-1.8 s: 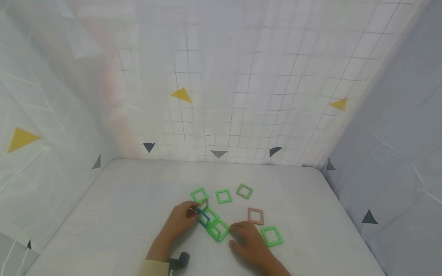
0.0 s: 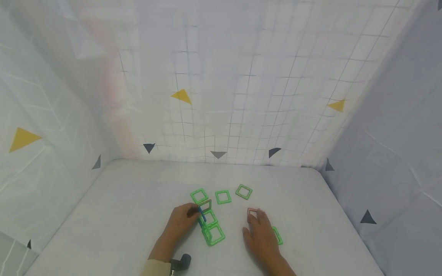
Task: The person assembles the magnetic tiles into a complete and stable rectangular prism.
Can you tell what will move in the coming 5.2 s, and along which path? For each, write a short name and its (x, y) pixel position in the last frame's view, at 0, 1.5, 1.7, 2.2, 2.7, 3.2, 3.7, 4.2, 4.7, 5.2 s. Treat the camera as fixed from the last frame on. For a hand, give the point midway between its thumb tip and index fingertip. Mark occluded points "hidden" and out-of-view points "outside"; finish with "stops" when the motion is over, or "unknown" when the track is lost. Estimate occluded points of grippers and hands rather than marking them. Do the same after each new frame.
red and blue square tile: (254, 214) (252, 214) (252, 215) (251, 216) (249, 216) (246, 216) (241, 215) (236, 216) (231, 215) (226, 215)
right hand: (250, 222) (257, 217) (259, 217) (260, 216) (256, 219) (251, 219) (246, 220) (240, 220) (236, 219) (231, 219)

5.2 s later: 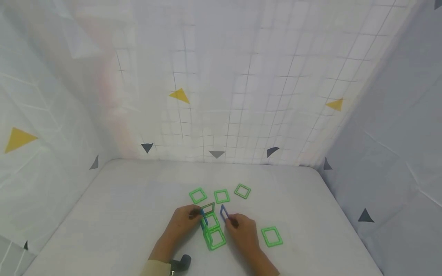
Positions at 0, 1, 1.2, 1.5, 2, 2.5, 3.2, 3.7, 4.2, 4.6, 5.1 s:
right hand: (230, 218) (224, 218) (223, 217) (224, 217) (226, 222) (232, 221) (251, 218) (261, 222) (266, 229) (271, 234) (275, 239)

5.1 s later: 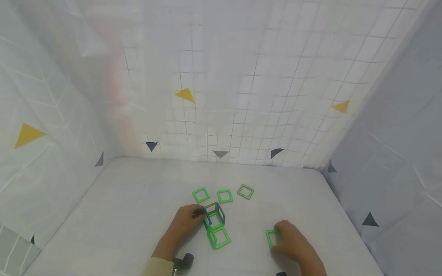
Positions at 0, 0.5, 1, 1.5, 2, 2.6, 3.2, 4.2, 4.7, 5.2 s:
green square tile: (274, 238) (272, 236) (268, 229) (268, 223) (269, 224) (261, 219) (248, 221) (230, 229) (227, 230) (224, 230)
right hand: (278, 241) (275, 239) (270, 231) (274, 229) (279, 232) (270, 225) (255, 229) (236, 238) (233, 238) (231, 238)

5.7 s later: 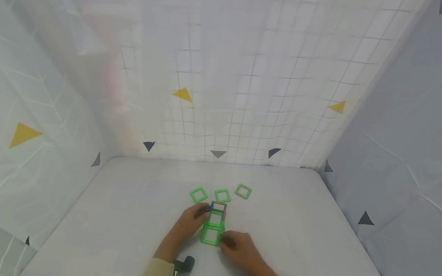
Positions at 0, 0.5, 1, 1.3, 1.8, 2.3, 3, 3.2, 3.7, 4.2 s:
red and blue square tile: (224, 215) (226, 220) (227, 222) (227, 222) (227, 222) (226, 224) (222, 233) (224, 234) stops
green square tile: (221, 233) (217, 236) (217, 237) (217, 238) (216, 238) (214, 238) (204, 236) (206, 235) (209, 234) (210, 233)
left hand: (214, 208) (216, 216) (217, 218) (216, 220) (206, 232) (206, 231) (204, 221) (207, 219) stops
right hand: (223, 243) (219, 245) (242, 221) (237, 224) (236, 225) (236, 226) stops

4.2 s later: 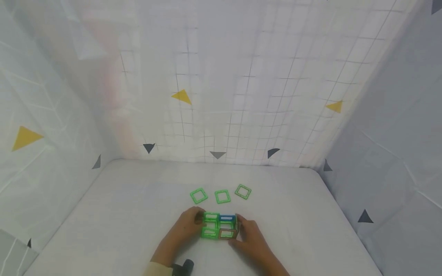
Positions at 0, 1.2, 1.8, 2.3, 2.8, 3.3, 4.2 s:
green square tile: (199, 196) (199, 196) (198, 195) (200, 194) (193, 204) (194, 207) (195, 210)
left hand: (210, 219) (199, 204) (203, 206) (205, 206) (201, 207) (199, 206) (201, 210)

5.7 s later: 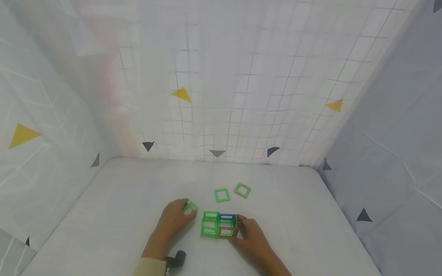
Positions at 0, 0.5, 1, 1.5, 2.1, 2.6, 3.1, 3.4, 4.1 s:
green square tile: (191, 207) (191, 209) (191, 213) (192, 217) (199, 220) (201, 223) stops
left hand: (197, 207) (199, 207) (198, 212) (199, 218) (205, 220) (206, 223) (208, 224) stops

